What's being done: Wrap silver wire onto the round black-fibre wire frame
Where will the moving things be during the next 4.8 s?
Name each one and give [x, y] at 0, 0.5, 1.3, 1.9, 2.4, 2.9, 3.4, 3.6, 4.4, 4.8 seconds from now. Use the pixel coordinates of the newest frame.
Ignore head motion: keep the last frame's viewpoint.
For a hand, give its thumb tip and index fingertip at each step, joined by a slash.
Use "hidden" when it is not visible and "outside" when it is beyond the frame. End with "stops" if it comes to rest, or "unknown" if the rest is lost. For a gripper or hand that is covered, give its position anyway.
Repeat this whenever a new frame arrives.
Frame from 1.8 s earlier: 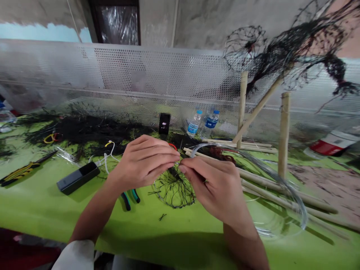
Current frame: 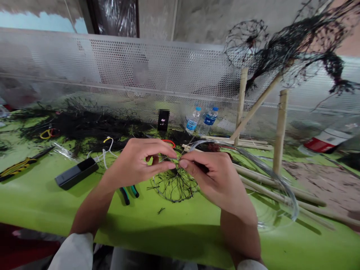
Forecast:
short silver wire: [178, 154] [179, 128] [177, 161] [185, 161] [179, 168] [156, 220] [170, 174] [172, 172] [190, 136] [189, 140]
left hand: [175, 163]/[177, 159] [174, 156]/[167, 160] [174, 163]/[177, 160] [171, 164]/[183, 163] [170, 168]/[175, 169] [174, 170]/[174, 168] [172, 178]/[167, 170] [174, 180]/[168, 174] [172, 161]/[182, 163] [173, 161]/[184, 158]
right hand: [180, 160]/[180, 170] [176, 164]/[178, 175] [179, 165]/[177, 171] [184, 162]/[189, 174] [181, 167]/[183, 178] [180, 170]/[178, 178] [176, 172]/[171, 177] [177, 174]/[173, 181] [187, 161]/[190, 177] [187, 166]/[193, 181]

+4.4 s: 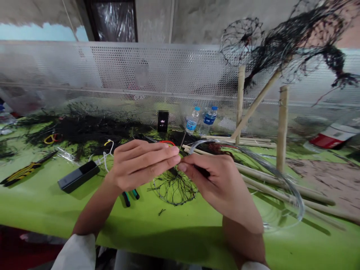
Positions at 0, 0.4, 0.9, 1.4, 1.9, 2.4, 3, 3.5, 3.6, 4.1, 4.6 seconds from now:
short silver wire: [184, 137] [183, 141] [172, 164] [174, 164] [171, 165] [177, 142] [184, 134] [174, 163] [174, 163] [183, 165] [175, 196]
left hand: [167, 161]/[176, 163] [169, 161]/[179, 158] [167, 162]/[171, 162] [166, 170]/[173, 170] [172, 171]/[169, 167] [175, 168]/[168, 162] [171, 160]/[181, 159] [174, 163]/[173, 165] [174, 163]/[173, 167] [174, 167]/[180, 167] [176, 169]/[172, 165]
right hand: [182, 161]/[185, 177] [182, 166]/[188, 180] [176, 163]/[181, 177] [177, 167]/[182, 181] [175, 167]/[175, 177] [177, 167]/[179, 180] [180, 166]/[187, 180] [180, 162]/[180, 173] [180, 161]/[180, 173] [181, 166]/[189, 181] [176, 166]/[180, 177]

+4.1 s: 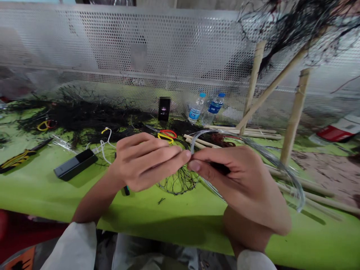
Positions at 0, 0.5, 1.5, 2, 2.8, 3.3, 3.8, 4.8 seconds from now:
short silver wire: [189, 158] [179, 192] [180, 158] [175, 132] [182, 156] [181, 156] [177, 169] [169, 133]
left hand: [179, 160]/[185, 160] [180, 162]/[175, 158] [178, 158]/[178, 161] [175, 153]/[169, 166] [179, 158]/[182, 156] [170, 154]/[184, 155] [175, 162]/[176, 161] [173, 156]/[168, 166]
right hand: [187, 160]/[195, 176] [181, 159]/[184, 171] [183, 159]/[190, 175] [179, 159]/[185, 172] [183, 158]/[187, 172] [184, 157]/[193, 172] [181, 159]/[186, 175] [178, 161]/[180, 174]

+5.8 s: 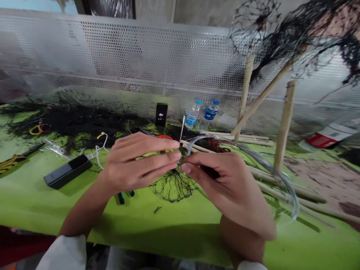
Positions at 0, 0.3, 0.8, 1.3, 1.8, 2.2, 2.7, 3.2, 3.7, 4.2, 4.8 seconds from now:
short silver wire: [182, 131] [180, 140] [176, 163] [170, 179] [171, 170] [174, 160] [175, 158] [178, 161] [172, 156] [181, 162] [176, 144]
left hand: [174, 163]/[178, 158] [173, 158]/[182, 155] [170, 163]/[177, 165] [171, 170]/[171, 174] [174, 177]/[163, 177] [176, 160]/[169, 161] [156, 160]/[171, 170] [167, 160]/[175, 156] [168, 158]/[175, 158] [169, 165]/[178, 163] [180, 165]/[169, 169]
right hand: [183, 162]/[187, 178] [184, 161]/[189, 176] [181, 163]/[185, 179] [178, 168]/[186, 185] [173, 173]/[180, 190] [174, 167]/[181, 184] [177, 165]/[181, 180] [179, 162]/[186, 177] [180, 158]/[186, 173] [179, 162]/[188, 177] [176, 164]/[179, 181]

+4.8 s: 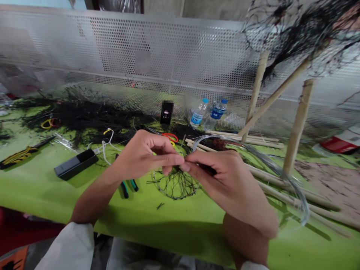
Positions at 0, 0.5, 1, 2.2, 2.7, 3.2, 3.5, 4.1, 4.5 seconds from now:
short silver wire: [183, 142] [186, 157] [183, 163] [188, 157] [171, 154] [189, 160] [185, 158] [188, 145] [190, 137]
left hand: [187, 163]/[175, 167] [183, 165]/[180, 166] [182, 159]/[179, 163] [183, 154]/[187, 154] [180, 158]/[185, 156] [182, 162]/[185, 162] [183, 157]/[180, 158] unknown
right hand: [183, 162]/[185, 179] [184, 165]/[196, 185] [186, 164]/[194, 181] [191, 158]/[195, 170] [187, 157]/[188, 170] [190, 160]/[195, 176] [185, 159]/[190, 173] [191, 161]/[204, 181] [191, 158]/[203, 176]

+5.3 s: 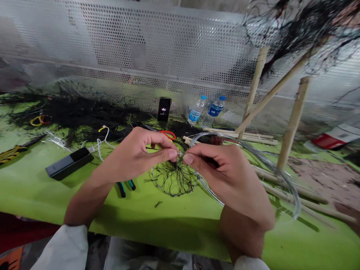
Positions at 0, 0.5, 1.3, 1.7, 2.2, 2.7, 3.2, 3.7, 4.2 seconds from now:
short silver wire: [179, 154] [188, 160] [187, 157] [187, 155] [185, 157] [184, 159] [183, 152] [189, 158] [184, 161]
left hand: [178, 151]/[175, 158] [181, 161]/[181, 164] [176, 162]/[183, 170] [178, 154]/[185, 152] [178, 152]/[181, 153] [173, 153]/[175, 157] [183, 152]/[180, 155] [179, 156]/[186, 155] [192, 162]/[176, 162]
right hand: [182, 155]/[190, 170] [190, 161]/[201, 180] [187, 160]/[197, 178] [187, 158]/[200, 177] [185, 158]/[192, 174] [185, 159]/[194, 177] [186, 156]/[187, 165] [190, 158]/[197, 175] [185, 160]/[192, 180]

